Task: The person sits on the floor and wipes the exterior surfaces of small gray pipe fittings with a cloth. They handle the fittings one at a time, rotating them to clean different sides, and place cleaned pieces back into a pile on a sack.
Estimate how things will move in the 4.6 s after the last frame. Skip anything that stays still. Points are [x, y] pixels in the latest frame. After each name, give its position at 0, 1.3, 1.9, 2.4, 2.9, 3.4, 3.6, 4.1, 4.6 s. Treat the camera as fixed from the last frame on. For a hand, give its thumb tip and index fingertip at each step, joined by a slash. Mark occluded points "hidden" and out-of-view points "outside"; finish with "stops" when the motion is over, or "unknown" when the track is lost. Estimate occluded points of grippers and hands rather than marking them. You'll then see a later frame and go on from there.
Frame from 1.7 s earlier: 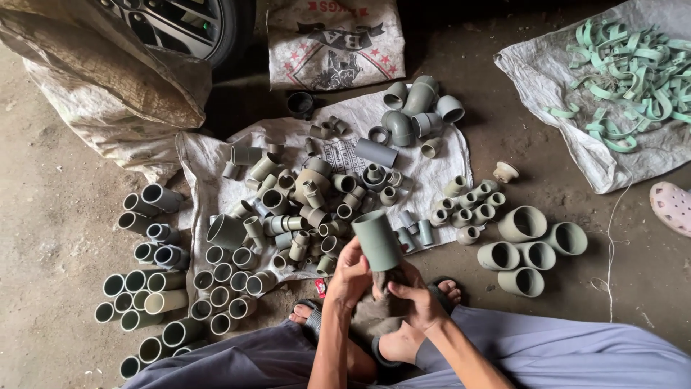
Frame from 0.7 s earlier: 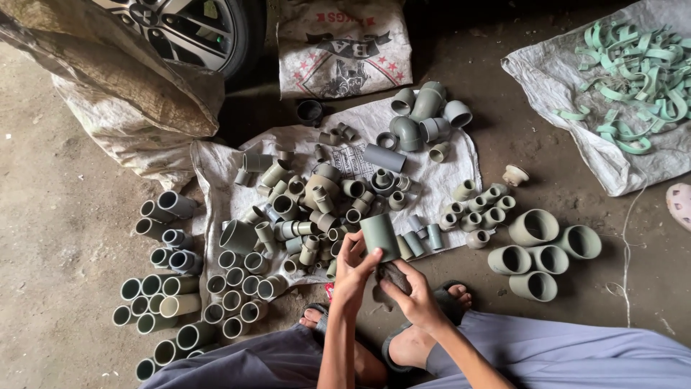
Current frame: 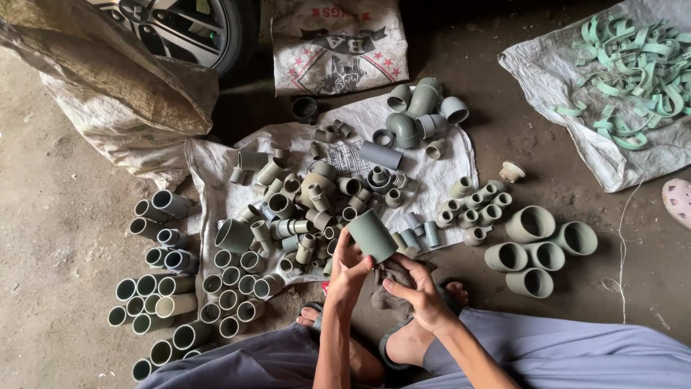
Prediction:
gray-green pipe coupling: [371, 237] [393, 251] [380, 238] [380, 259] [362, 243] [512, 248] [514, 251] [531, 244] [321, 111]
gray-brown wiping cloth: [395, 285] [436, 248] [417, 267] [409, 269] [405, 267] [377, 262] [380, 265] [378, 264] [442, 301]
left hand: [375, 260]/[366, 224] [396, 240]/[388, 215] [376, 242]/[373, 235] [397, 278]/[369, 256] [402, 256]/[366, 225] [523, 272]/[529, 234] [523, 272]/[533, 239] [545, 266]/[550, 223] [330, 143]/[320, 84]
right hand: [384, 284]/[379, 271] [427, 234]/[426, 234] [410, 250]/[414, 248] [404, 242]/[408, 247] [402, 246]/[404, 242] [441, 249]/[451, 238] [457, 250]/[472, 238] [438, 247]/[459, 226] [445, 275]/[450, 271]

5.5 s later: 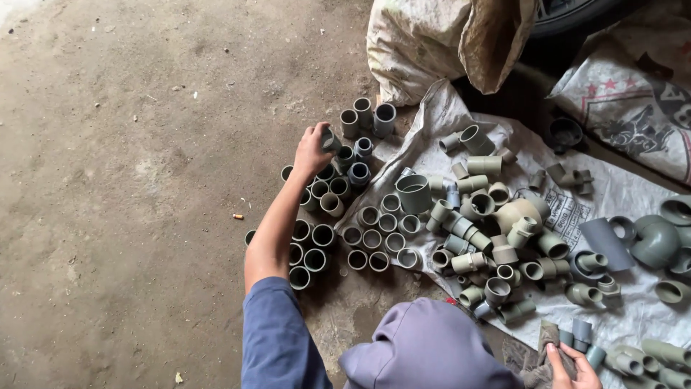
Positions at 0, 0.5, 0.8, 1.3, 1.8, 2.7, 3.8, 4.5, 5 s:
gray-green pipe coupling: [328, 142] [304, 150] [303, 157] [305, 158] stops
gray-brown wiping cloth: [537, 362] [529, 348] [528, 348] [532, 347] [538, 357] outside outside outside outside
large tan pipe reducer: [516, 217] [516, 217] [516, 217] [516, 217] [516, 217] [516, 217] [516, 217] [516, 217] [493, 195]
left hand: [331, 152]/[326, 123] [304, 161]/[304, 141] [308, 150]/[307, 147] [307, 149]/[298, 140] [309, 157]/[296, 139] [349, 258]/[354, 233] [480, 266]/[514, 239] [515, 237]/[539, 204] [493, 212]/[524, 197]
right hand: [548, 342]/[558, 342] [545, 328]/[555, 327] [545, 328]/[555, 327] [548, 327]/[557, 326] [557, 333]/[565, 330] [625, 382]/[632, 380] outside outside [660, 385]/[664, 383]

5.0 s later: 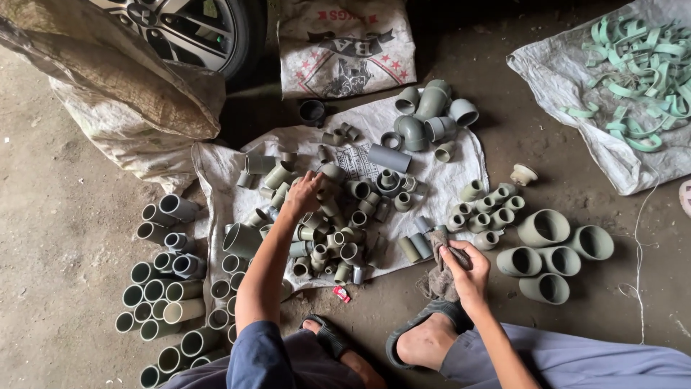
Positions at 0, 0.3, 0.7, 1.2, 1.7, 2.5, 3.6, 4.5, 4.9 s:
gray-brown wiping cloth: [443, 268] [443, 270] [441, 271] [440, 272] [447, 272] [449, 268] [441, 270] [450, 266] [468, 287]
large tan pipe reducer: [325, 187] [320, 170] [329, 154] [375, 131] [421, 210] [432, 205] stops
olive-gray pipe coupling: [290, 207] [290, 207] [290, 207] [290, 207] [290, 207] [290, 207] [290, 202] [348, 124] [395, 252]
left hand: [312, 204]/[323, 179] [318, 185]/[311, 172] [311, 162]/[312, 154] [361, 147]/[361, 144] [419, 224]/[415, 222] [368, 232]/[364, 200] [307, 211]/[278, 191] [318, 126]/[351, 100] [366, 251]/[372, 223]
right hand: [442, 247]/[445, 244] [438, 249]/[443, 246] [438, 250]/[442, 245] [440, 249]/[444, 245] [449, 245]/[452, 240] [449, 241]/[453, 236] [443, 243]/[447, 239] [467, 238]/[458, 232] [485, 269]/[471, 255]

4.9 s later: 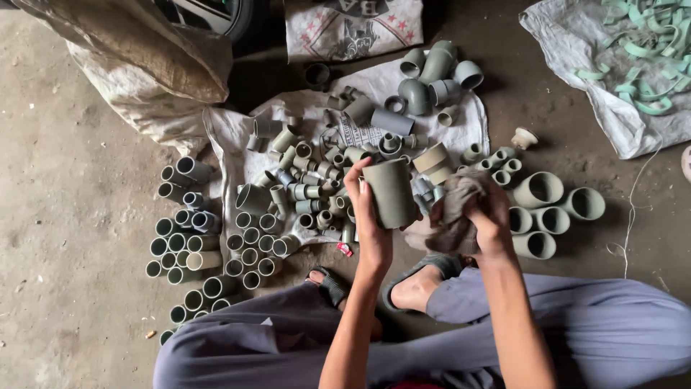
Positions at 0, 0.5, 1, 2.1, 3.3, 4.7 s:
gray-brown wiping cloth: [448, 216] [405, 210] [408, 235] [378, 205] [408, 222] [394, 220]
olive-gray pipe coupling: [390, 193] [369, 200] [361, 197] [340, 208] [354, 202] [371, 211]
left hand: [359, 182]/[366, 160] [351, 199]/[349, 176] [340, 195]/[342, 175] [374, 211]/[327, 205] [343, 194]/[325, 169] [353, 210]/[349, 173]
right hand: [463, 199]/[453, 189] [390, 203]/[395, 186] [423, 194]/[400, 193] [390, 224]/[395, 211] [411, 200]/[412, 179] [384, 200]/[392, 197]

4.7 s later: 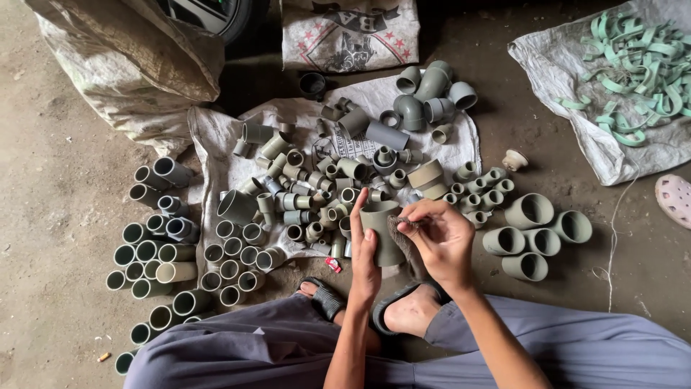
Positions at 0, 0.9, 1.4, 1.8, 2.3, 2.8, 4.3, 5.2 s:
gray-brown wiping cloth: [409, 243] [404, 243] [392, 245] [418, 210] [418, 210] [415, 212] [415, 215] [420, 216]
olive-gray pipe coupling: [382, 232] [373, 228] [367, 216] [392, 218] [392, 218] [389, 221] [388, 214] [393, 212]
left hand: [362, 231]/[356, 190] [353, 222]/[359, 217] [363, 223]/[360, 204] [399, 232]/[370, 193] [384, 227]/[375, 218] [373, 223]/[375, 211] [381, 229]/[372, 203] [383, 224]/[380, 195]
right hand: [398, 220]/[408, 218] [388, 232]/[386, 233] [386, 230]/[386, 227] [408, 199]/[408, 195] [410, 193]/[408, 189] [400, 204]/[397, 204] [414, 194]/[411, 192] [417, 196]/[416, 193]

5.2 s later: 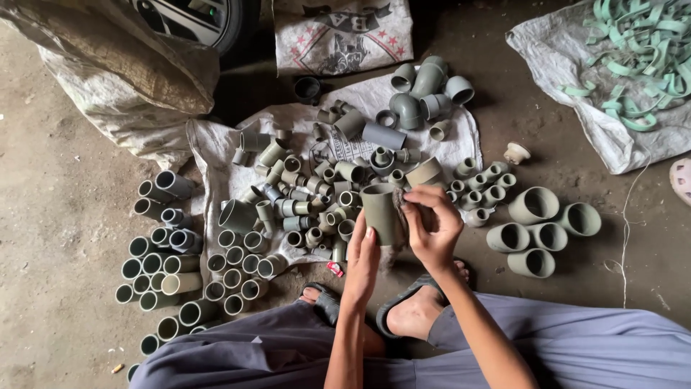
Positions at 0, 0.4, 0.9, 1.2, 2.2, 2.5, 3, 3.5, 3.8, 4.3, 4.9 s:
gray-brown wiping cloth: [406, 219] [398, 230] [422, 204] [405, 226] [399, 231] [408, 217] [409, 220] [403, 227] [401, 217] [412, 213] [416, 212]
left hand: [371, 228]/[368, 199] [377, 229]/[357, 194] [382, 231]/[365, 196] [376, 232]/[359, 200] [361, 225]/[361, 205] [388, 224]/[376, 199] [378, 230]/[378, 210] [367, 222]/[363, 196] [394, 230]/[370, 198] [388, 233]/[357, 199] [392, 230]/[372, 196]
right hand: [402, 199]/[401, 196] [383, 214]/[379, 213] [419, 187]/[415, 188] [399, 215]/[399, 209] [383, 222]/[382, 222] [405, 200]/[405, 195] [412, 197]/[410, 195] [392, 206]/[392, 203] [397, 202]/[397, 198] [408, 205]/[410, 201] [412, 194]/[410, 191]

